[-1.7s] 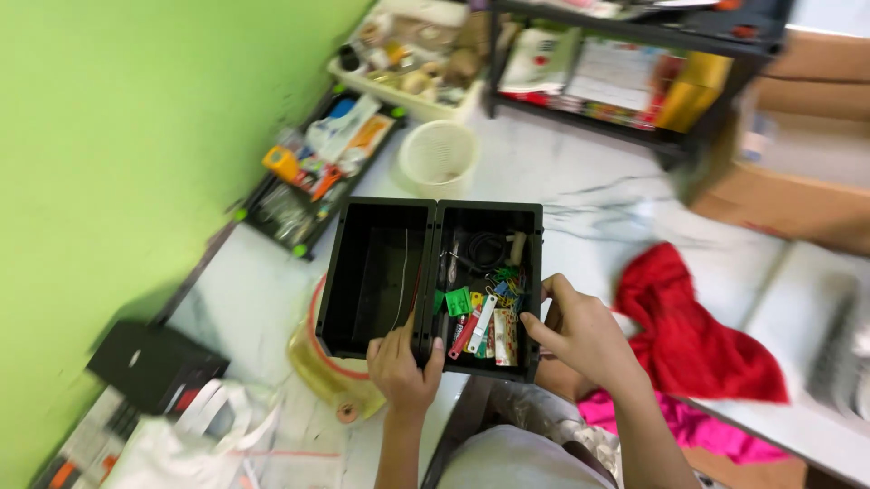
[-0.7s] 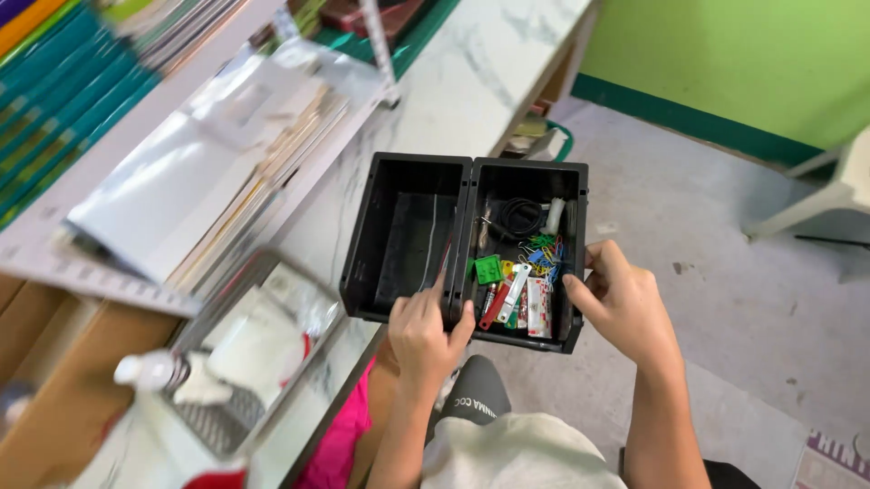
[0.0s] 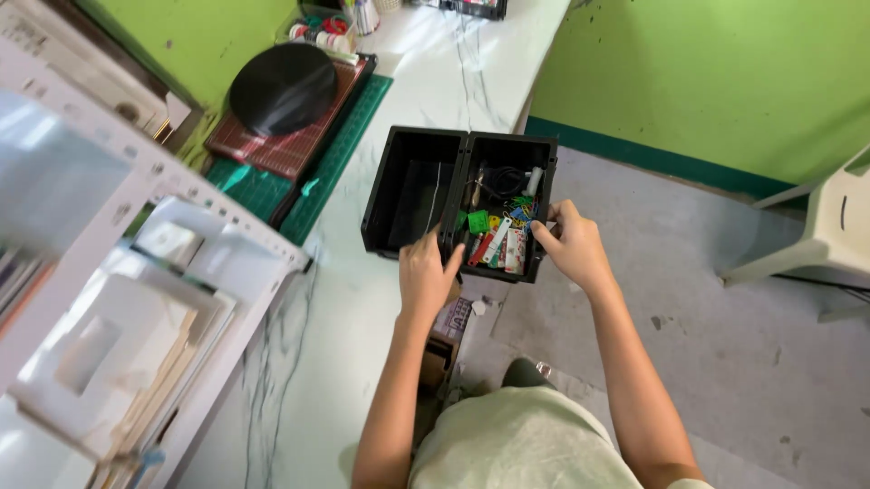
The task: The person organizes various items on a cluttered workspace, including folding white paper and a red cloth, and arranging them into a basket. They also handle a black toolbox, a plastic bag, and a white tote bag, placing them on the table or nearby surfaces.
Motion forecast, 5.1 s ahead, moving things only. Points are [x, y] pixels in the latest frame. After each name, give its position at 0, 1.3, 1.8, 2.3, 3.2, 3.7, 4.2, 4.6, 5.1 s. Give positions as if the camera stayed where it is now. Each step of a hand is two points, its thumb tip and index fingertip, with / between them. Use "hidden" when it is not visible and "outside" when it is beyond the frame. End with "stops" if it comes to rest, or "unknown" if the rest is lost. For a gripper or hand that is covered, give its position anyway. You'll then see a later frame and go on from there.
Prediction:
black two-compartment toolbox tray: [459, 202] outside outside hidden hidden hidden hidden hidden hidden
red cloth: outside outside outside outside outside [85, 462] [22, 439] outside outside
left hand: [461, 244]/[440, 223] [440, 39]/[416, 12] [421, 59]/[409, 45] [323, 259]/[297, 256] outside outside outside outside outside
right hand: [533, 223]/[550, 219] [502, 38]/[514, 32] [425, 39]/[407, 10] [327, 254]/[294, 249] outside [85, 485]/[54, 466] [8, 454]/outside outside outside

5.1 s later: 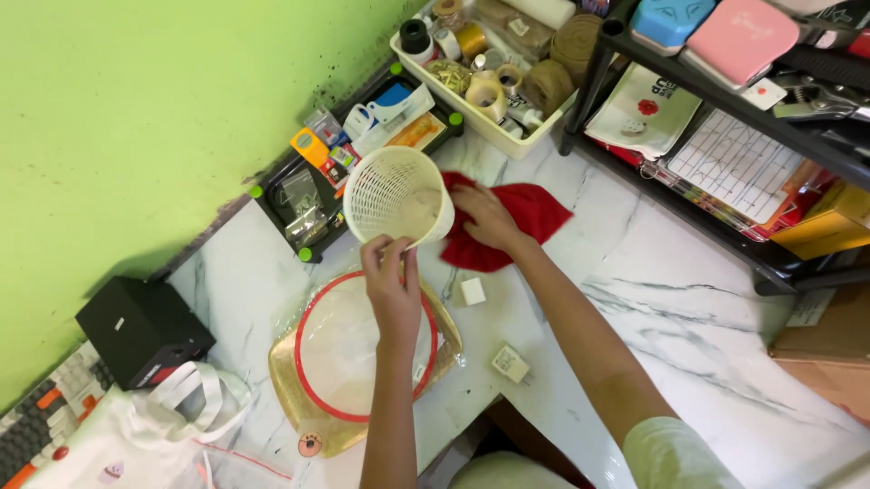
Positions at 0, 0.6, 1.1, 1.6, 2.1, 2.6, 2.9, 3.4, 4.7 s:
red cloth: [500, 220] [606, 312] [680, 366] stops
white mesh cup basket: [398, 198] [536, 171] [561, 220] stops
white USB charger: [472, 291] [472, 291] [505, 300] [542, 311] [526, 335] [396, 300] [344, 229] hidden [298, 229]
white USB charger: [510, 363] [510, 363] [548, 345] [588, 325] [547, 356] [417, 297] [362, 226] hidden [344, 221]
large red-rimmed mesh disc in plastic wrap: [362, 346] [362, 346] [362, 346] [362, 346] [362, 346] [362, 346] [362, 346] [362, 346] [413, 376]
left hand: [413, 251]/[409, 243] [521, 212]/[521, 201] [478, 288]/[475, 258] [521, 295]/[531, 286] [496, 317]/[519, 300] [400, 299]/[393, 277] [348, 234]/[347, 223] [334, 227]/[332, 216] [357, 388]/[341, 380]
right hand: [470, 220]/[454, 188] [587, 315]/[579, 289] [496, 371]/[486, 331] [586, 333]/[587, 304] [527, 358]/[542, 325] [411, 303]/[418, 262] [359, 239]/[356, 211] [346, 204]/[338, 193] [443, 304]/[444, 295]

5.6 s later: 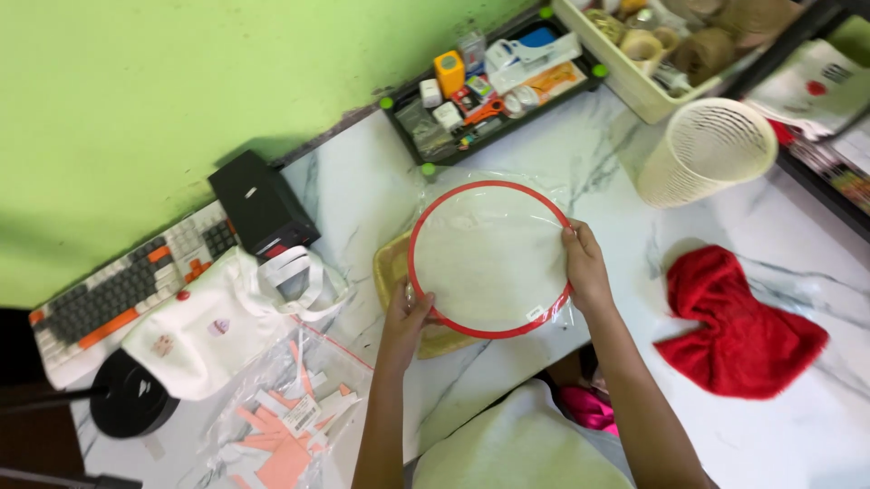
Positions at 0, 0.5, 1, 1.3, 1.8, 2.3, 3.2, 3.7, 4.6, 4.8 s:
large red-rimmed mesh disc in plastic wrap: [491, 258] [612, 312] outside outside outside outside outside outside outside outside
left hand: [428, 292]/[418, 271] [550, 325]/[558, 314] [713, 385]/[731, 390] [832, 448]/outside outside outside [836, 435]/[824, 452] outside outside outside
right hand: [568, 228]/[554, 225] [687, 307]/[680, 285] outside outside outside outside outside outside outside outside

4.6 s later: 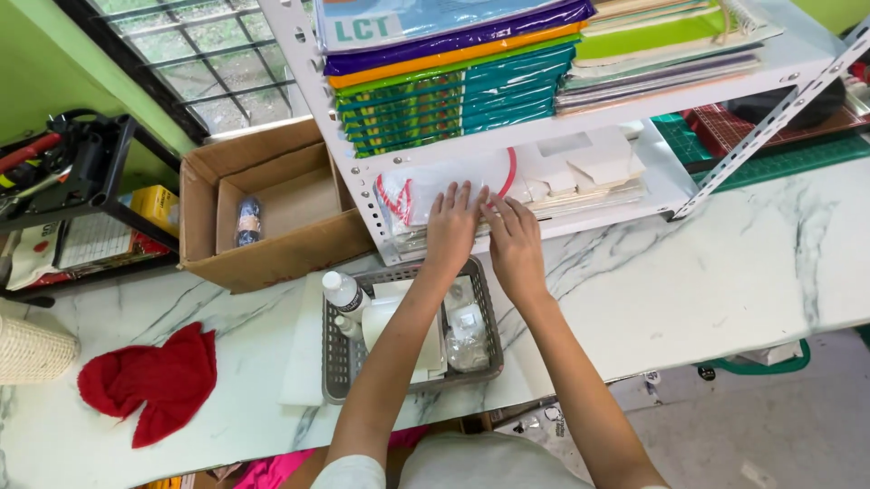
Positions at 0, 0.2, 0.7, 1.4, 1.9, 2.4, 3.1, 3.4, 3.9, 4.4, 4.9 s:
large red-rimmed mesh disc in plastic wrap: [449, 183] [451, 180] [404, 184] stops
small red-rimmed white mesh pouch: [408, 198] [408, 192] [373, 195] stops
gray perforated basket with supplies: [411, 330] [411, 330] [411, 330] [449, 315] [484, 308] [511, 307] [511, 307] [511, 307] [511, 307] [506, 312] [542, 353]
white rectangular foam block: [304, 342] [304, 342] [304, 342] [304, 342] [304, 342] [342, 334] [485, 334] [507, 340] [511, 338] [511, 338] [531, 381]
left hand: [472, 212]/[482, 184] [471, 223]/[464, 190] [358, 303]/[360, 290] [360, 356]/[351, 336] [391, 339]/[381, 322] [347, 390]/[307, 360] [440, 357]/[439, 333] [459, 349]/[469, 321] [439, 341]/[426, 322] [433, 361]/[421, 335] [441, 364]/[437, 335]
right hand: [499, 238]/[486, 207] [486, 221]/[482, 201] [462, 293]/[468, 257] [517, 303]/[523, 272] [542, 294]/[554, 267] [377, 401]/[357, 373] [540, 336]/[526, 309] [538, 332]/[519, 305] [558, 311]/[561, 279] [595, 309]/[586, 313] [628, 373]/[630, 347]

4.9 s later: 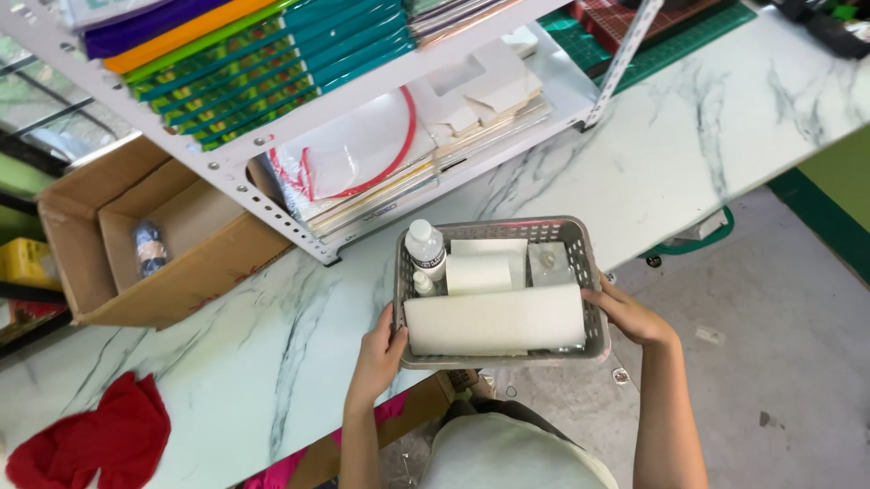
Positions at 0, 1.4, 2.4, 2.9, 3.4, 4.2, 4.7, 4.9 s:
red cloth: [98, 441] [98, 441] [98, 441] [98, 441] [98, 441] outside outside outside
gray perforated basket with supplies: [500, 292] [662, 234] [771, 136] hidden hidden hidden hidden hidden
white rectangular foam block: [495, 321] [645, 250] [747, 147] hidden hidden hidden hidden hidden
left hand: [404, 328]/[395, 301] [572, 261]/[556, 240] [622, 287]/[622, 269] [390, 420]/[386, 398] outside outside outside outside
right hand: [584, 290]/[584, 266] [704, 300]/[702, 300] [630, 288]/[622, 275] [413, 420]/[397, 405] outside outside outside outside

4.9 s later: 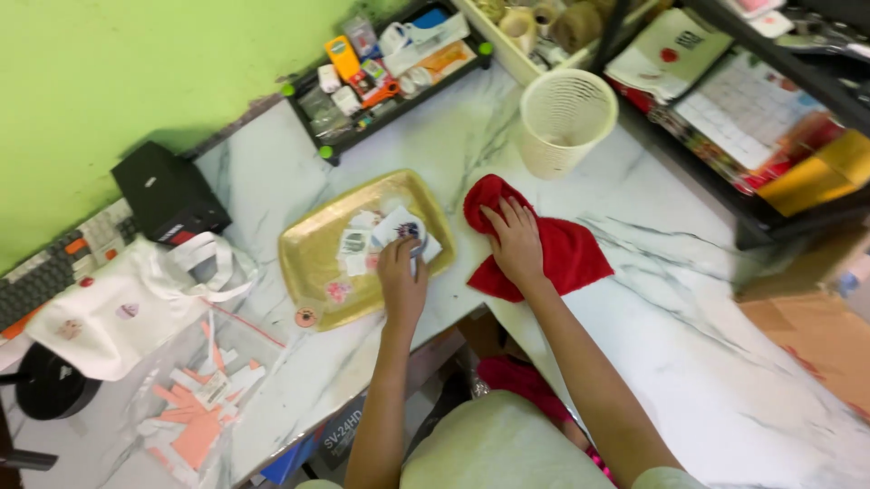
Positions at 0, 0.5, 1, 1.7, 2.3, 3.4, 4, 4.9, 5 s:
red cloth: [536, 244] [503, 209] [502, 250] [421, 328] [365, 250] [253, 348] stops
gold tray with stickers: [364, 249] [386, 275] [350, 289] [454, 224] [460, 242] stops
white printed tote bag: [129, 306] [129, 306] [129, 306] [129, 306] [129, 306] [154, 339] [111, 417] [119, 388] [137, 378]
left hand: [419, 257]/[416, 242] [325, 320]/[318, 320] [281, 311]/[284, 303] [391, 241]/[386, 237] [275, 282]/[247, 269] [136, 398]/[115, 366] [19, 397]/outside outside outside
right hand: [489, 235]/[482, 206] [464, 206]/[455, 179] [458, 241]/[454, 217] [400, 338]/[384, 330] [345, 242]/[332, 214] [178, 274]/[140, 227] [82, 344]/[30, 338] [219, 236]/[180, 195] [215, 231]/[167, 216]

